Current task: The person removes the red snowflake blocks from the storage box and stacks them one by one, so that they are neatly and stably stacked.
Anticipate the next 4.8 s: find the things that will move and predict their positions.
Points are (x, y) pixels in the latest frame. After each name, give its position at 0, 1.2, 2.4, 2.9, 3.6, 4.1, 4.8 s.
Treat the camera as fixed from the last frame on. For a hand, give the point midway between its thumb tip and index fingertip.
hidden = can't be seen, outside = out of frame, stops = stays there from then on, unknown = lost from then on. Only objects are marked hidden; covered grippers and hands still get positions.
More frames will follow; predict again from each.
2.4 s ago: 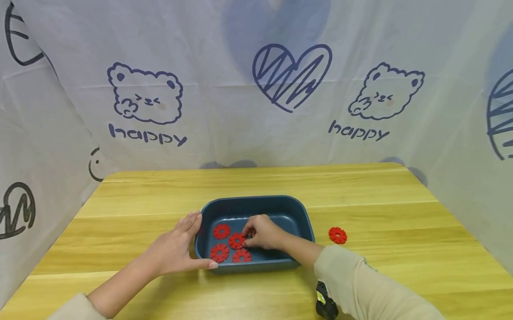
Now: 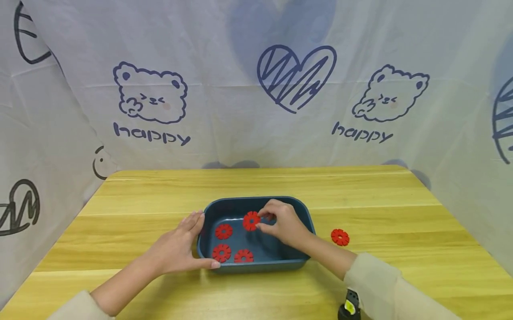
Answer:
red snowflake block: (252, 220) (284, 206) (319, 211) (331, 220) (338, 234) stops
right hand: (255, 219) (287, 209) (321, 215) (332, 222) (338, 235) stops

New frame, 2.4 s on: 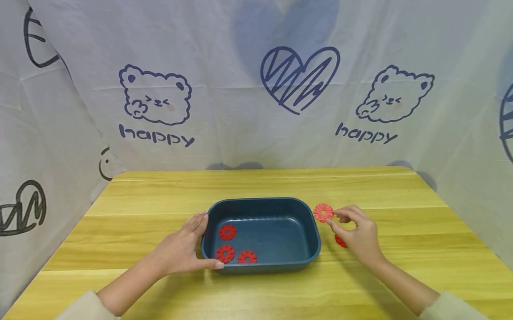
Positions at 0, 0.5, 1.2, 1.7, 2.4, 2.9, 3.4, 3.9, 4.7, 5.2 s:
red snowflake block: (323, 212) (335, 221) (342, 236) stops
right hand: (325, 216) (336, 223) (342, 236) (346, 238) (345, 239) (344, 238) (347, 230) (328, 208) (285, 213) (262, 229)

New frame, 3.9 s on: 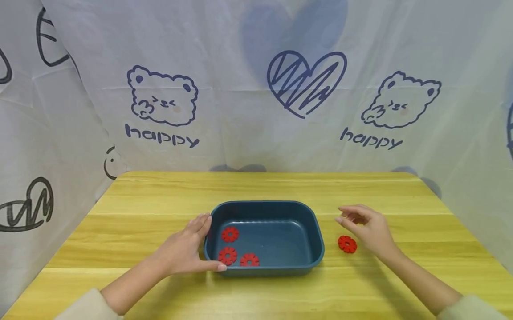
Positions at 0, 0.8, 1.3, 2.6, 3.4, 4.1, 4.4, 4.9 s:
red snowflake block: (250, 260) (250, 260) (250, 260) (249, 260) (250, 260) (257, 251) (266, 243) (276, 232)
right hand: (331, 213) (288, 217) (265, 232) (254, 253) (256, 254) (259, 243) (268, 237) (278, 231)

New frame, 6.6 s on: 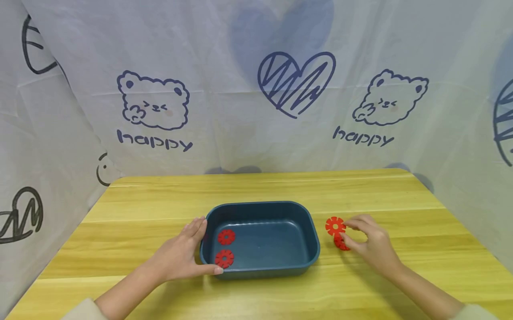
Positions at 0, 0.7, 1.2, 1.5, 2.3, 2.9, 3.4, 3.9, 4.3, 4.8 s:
red snowflake block: (335, 226) (344, 237) stops
right hand: (337, 227) (345, 237) stops

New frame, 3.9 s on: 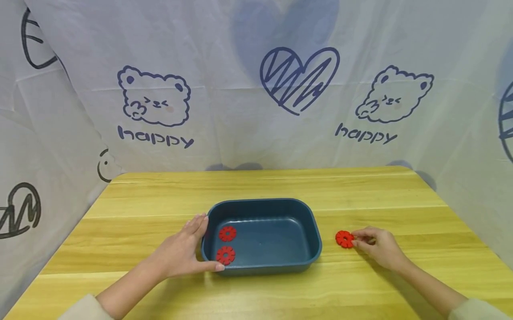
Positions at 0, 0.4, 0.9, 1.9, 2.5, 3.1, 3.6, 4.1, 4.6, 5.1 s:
right hand: (345, 235) (345, 235) (345, 235) (304, 212) (268, 217) (242, 227) (233, 245) (234, 250) stops

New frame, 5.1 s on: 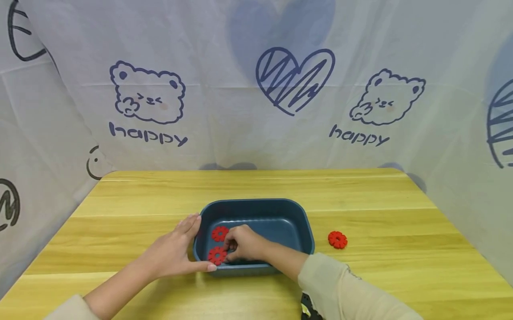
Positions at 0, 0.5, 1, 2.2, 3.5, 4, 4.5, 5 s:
red snowflake block: (217, 256) (217, 255) (218, 256) (222, 255) (232, 253) (241, 251) (243, 250) (250, 244)
right hand: (226, 250) (226, 249) (225, 249) (228, 251) (237, 248) (245, 247) (247, 246) (253, 240)

